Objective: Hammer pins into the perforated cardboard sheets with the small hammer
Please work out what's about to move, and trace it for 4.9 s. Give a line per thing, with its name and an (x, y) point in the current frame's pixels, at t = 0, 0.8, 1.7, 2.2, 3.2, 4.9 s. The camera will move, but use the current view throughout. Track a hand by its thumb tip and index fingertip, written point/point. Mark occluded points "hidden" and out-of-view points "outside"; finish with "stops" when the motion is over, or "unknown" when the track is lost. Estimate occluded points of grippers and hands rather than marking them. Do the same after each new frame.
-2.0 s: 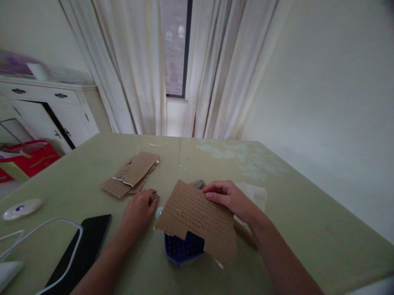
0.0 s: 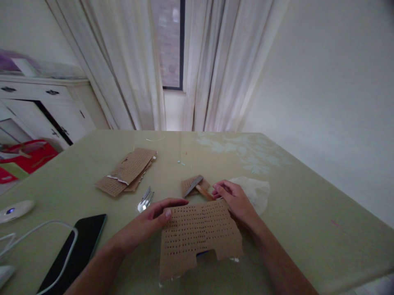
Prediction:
thin metal pin: hidden hidden hidden hidden (150, 193) (175, 205)
left hand: (173, 207)/(183, 204) (169, 214)/(174, 205) (170, 260)/(178, 194) (166, 255)/(177, 194) (148, 197)/(147, 202) (172, 204)/(173, 208)
right hand: (213, 185)/(213, 190) (213, 187)/(211, 194) (210, 202)/(211, 200) (217, 184)/(212, 194) unknown

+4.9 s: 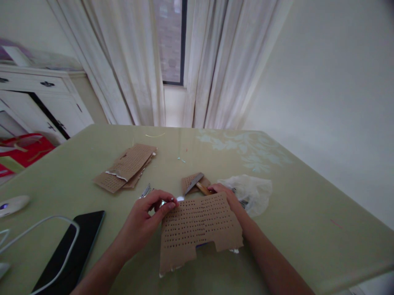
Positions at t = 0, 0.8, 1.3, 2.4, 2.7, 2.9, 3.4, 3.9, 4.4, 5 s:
small wooden-handled hammer: (212, 194) (217, 196) (212, 193) (214, 210) (213, 208) (215, 182) (218, 180) (220, 181) (223, 183) (218, 189)
thin metal pin: hidden hidden hidden hidden hidden hidden (152, 189) (160, 182) (179, 201) (182, 206)
left hand: (173, 202)/(174, 206) (176, 204)/(180, 206) (178, 205)/(181, 209) (179, 217)/(182, 203) (179, 218)/(182, 201) (167, 198)/(170, 191) (150, 193)/(151, 196) (157, 187)/(158, 186) (176, 202)/(177, 204) (178, 205)/(180, 209)
right hand: (210, 198)/(204, 192) (219, 196)/(218, 199) (209, 195)/(211, 204) (207, 206)/(205, 209) (206, 204)/(204, 209) (208, 182)/(209, 191) (210, 179)/(211, 188) (211, 180)/(211, 187) (214, 182)/(212, 189) (211, 189)/(211, 197)

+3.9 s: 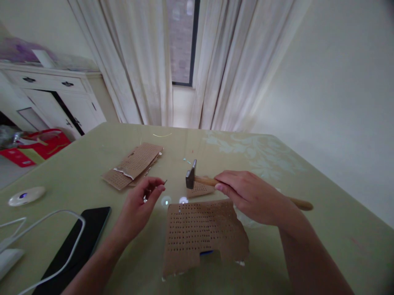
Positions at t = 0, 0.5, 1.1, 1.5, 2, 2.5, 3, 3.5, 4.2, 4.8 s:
small wooden-handled hammer: (227, 187) (230, 189) (224, 196) (225, 195) (222, 199) (221, 200) (229, 186) (230, 189) stops
thin metal pin: (164, 183) (183, 204) (185, 210) stops
thin metal pin: hidden hidden hidden hidden hidden hidden (156, 190) (165, 182) (187, 203) (189, 205)
left hand: (162, 188)/(163, 186) (179, 204)/(181, 206) (181, 208)/(183, 212) (182, 208)/(183, 213) (183, 212)/(183, 214) (184, 217)/(183, 202) (152, 189)/(152, 190) (161, 187)/(162, 186) (181, 203)/(184, 207) (183, 205)/(186, 209)
right hand: (217, 185)/(216, 192) (220, 187)/(217, 194) (217, 194)/(216, 203) (216, 198)/(216, 206) (214, 200)/(213, 207) (211, 202)/(211, 210) (223, 187)/(226, 198) (221, 189)/(220, 196) (222, 189)/(217, 194) (223, 193)/(224, 203)

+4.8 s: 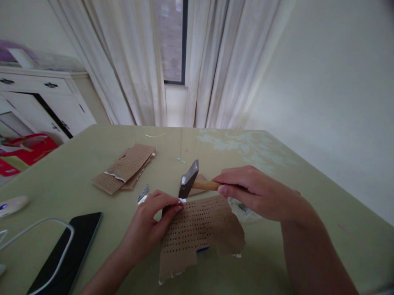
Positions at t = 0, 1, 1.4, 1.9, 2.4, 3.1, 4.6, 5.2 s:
small wooden-handled hammer: (224, 188) (219, 194) (217, 194) (225, 184) (225, 186) (229, 172) (228, 183) (227, 187)
thin metal pin: hidden hidden hidden hidden hidden (154, 191) (186, 201) (187, 204)
left hand: (177, 205)/(180, 208) (183, 215)/(183, 212) (181, 215)/(182, 206) (144, 192)/(142, 195) (148, 193)/(147, 197) (151, 192)/(151, 196) (183, 201)/(186, 206) (184, 203)/(188, 208)
right hand: (215, 190)/(217, 200) (212, 197)/(208, 202) (210, 198)/(206, 203) (217, 185)/(213, 191) (215, 186)/(213, 194) (219, 171)/(228, 182) (215, 182)/(226, 191) (213, 189)/(224, 198)

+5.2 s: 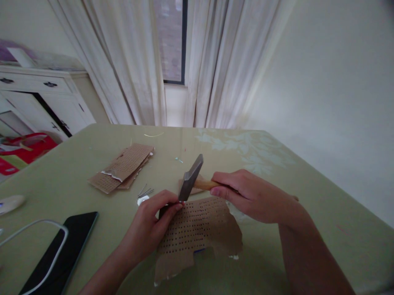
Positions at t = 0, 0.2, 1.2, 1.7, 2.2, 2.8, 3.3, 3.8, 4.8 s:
notched perforated cardboard sheet: (198, 232) (200, 236) (199, 225) (201, 229) (197, 223) stops
small wooden-handled hammer: (223, 188) (221, 189) (223, 186) (210, 183) (207, 182) (206, 183) (206, 183) (218, 182) (219, 180)
thin metal pin: (183, 204) (183, 207) (183, 201) (174, 196) (169, 193) (176, 196) (176, 197) (179, 197) (176, 199)
left hand: (180, 204)/(183, 209) (180, 205)/(183, 211) (176, 204)/(183, 206) (172, 197)/(175, 201) (170, 193)/(174, 196) (176, 197)/(180, 201) (175, 197)/(179, 200) (177, 198)/(181, 204) (177, 210)/(181, 193)
right hand: (209, 190)/(220, 198) (207, 192)/(217, 200) (209, 187)/(221, 196) (197, 198)/(209, 192) (195, 197)/(205, 188) (194, 197)/(203, 188) (193, 195)/(202, 188) (205, 182)/(218, 191) (208, 181)/(221, 191)

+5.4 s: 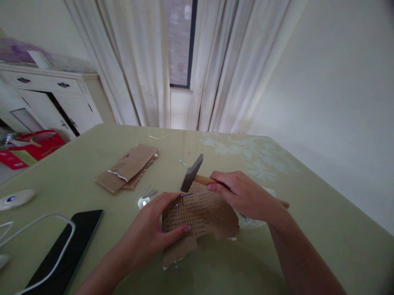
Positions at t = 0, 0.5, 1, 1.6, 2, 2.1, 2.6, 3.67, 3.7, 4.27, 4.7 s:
small wooden-handled hammer: (220, 185) (215, 179) (217, 177) (222, 188) (220, 192) (220, 191) (220, 189) (217, 187) (216, 187) (215, 185) (222, 177)
thin metal pin: hidden hidden hidden hidden hidden hidden hidden hidden hidden (149, 184) (183, 197)
left hand: (185, 223)/(184, 196) (183, 220)/(180, 196) (184, 214)/(181, 196) (185, 213)/(187, 195) (186, 213)/(187, 196) (186, 213)/(186, 195) (185, 214)/(182, 193) (149, 189)/(150, 191) (149, 189)/(150, 191) (150, 184)/(152, 185) (180, 193)/(181, 196)
right hand: (209, 184)/(219, 194) (206, 178)/(213, 186) (207, 177)/(216, 186) (207, 186)/(219, 197) (206, 189)/(215, 199) (205, 190)/(214, 199) (205, 190)/(211, 200) (206, 197)/(215, 192) (206, 197)/(215, 191) (206, 190)/(212, 188) (211, 182)/(220, 186)

